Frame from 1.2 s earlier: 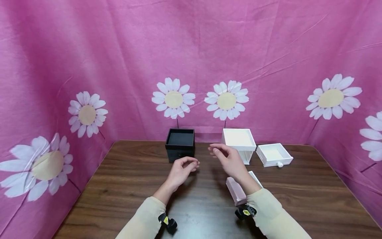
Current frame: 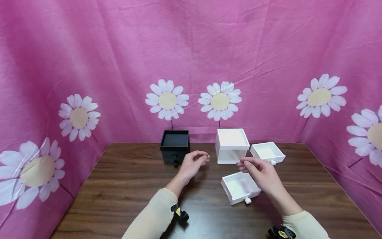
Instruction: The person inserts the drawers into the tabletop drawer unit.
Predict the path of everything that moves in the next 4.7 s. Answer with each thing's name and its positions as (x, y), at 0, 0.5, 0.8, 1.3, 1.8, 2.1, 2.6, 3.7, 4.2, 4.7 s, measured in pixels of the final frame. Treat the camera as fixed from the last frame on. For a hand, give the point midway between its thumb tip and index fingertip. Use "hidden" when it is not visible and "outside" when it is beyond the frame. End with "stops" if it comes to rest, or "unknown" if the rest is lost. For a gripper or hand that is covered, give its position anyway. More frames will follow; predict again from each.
white drawer with knob: (241, 187) (241, 187) (241, 187) (241, 187) (241, 187) (241, 187) (239, 185) (238, 185) (239, 182) (241, 177)
left hand: (212, 157) (215, 150) (216, 147) (217, 141) (221, 138) (222, 137) stops
right hand: (247, 162) (256, 173) (257, 179) (260, 193) (258, 201) (258, 203) (254, 204) (250, 203) (249, 199) (250, 192)

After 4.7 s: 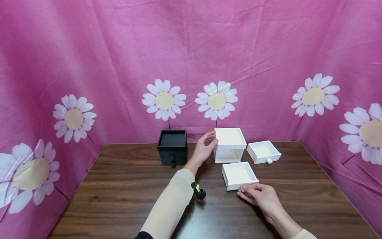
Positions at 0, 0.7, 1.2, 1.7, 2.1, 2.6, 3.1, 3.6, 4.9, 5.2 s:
white drawer with knob: (239, 175) (235, 170) (235, 167) (235, 166) (235, 166) (232, 165) (230, 165) (232, 165) (231, 162) (231, 161)
right hand: (247, 190) (242, 184) (241, 181) (241, 179) (241, 178) (238, 178) (236, 178) (238, 178) (236, 173) (235, 172)

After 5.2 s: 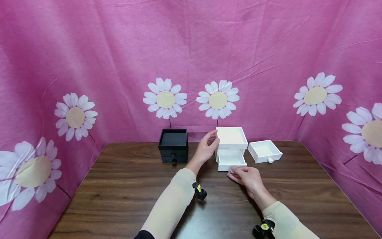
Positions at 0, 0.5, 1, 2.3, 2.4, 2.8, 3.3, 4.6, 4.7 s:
right hand: (236, 171) (235, 168) (234, 165) (237, 163) (240, 164) (247, 166) (260, 164) (280, 163) (279, 163)

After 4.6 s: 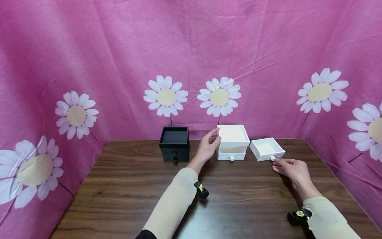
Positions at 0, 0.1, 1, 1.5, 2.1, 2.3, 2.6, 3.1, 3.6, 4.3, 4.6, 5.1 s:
white drawer with knob: (267, 149) (267, 149) (269, 150) (271, 152) (273, 154) (273, 155) (271, 157) (267, 160) (262, 161) (252, 161) (249, 161) (243, 161)
right hand: (283, 162) (282, 161) (277, 161) (279, 162) (281, 167) (281, 168) (280, 170) (275, 172) (270, 174) (258, 175) (256, 175) (250, 174)

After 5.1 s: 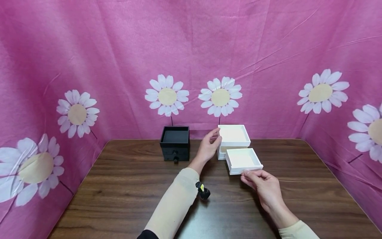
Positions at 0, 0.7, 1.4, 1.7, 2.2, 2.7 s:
white drawer with knob: (244, 161) (237, 159) (236, 155) (236, 154) (235, 151) (234, 150)
right hand: (251, 174) (245, 172) (242, 168) (241, 164) (241, 161) (239, 156)

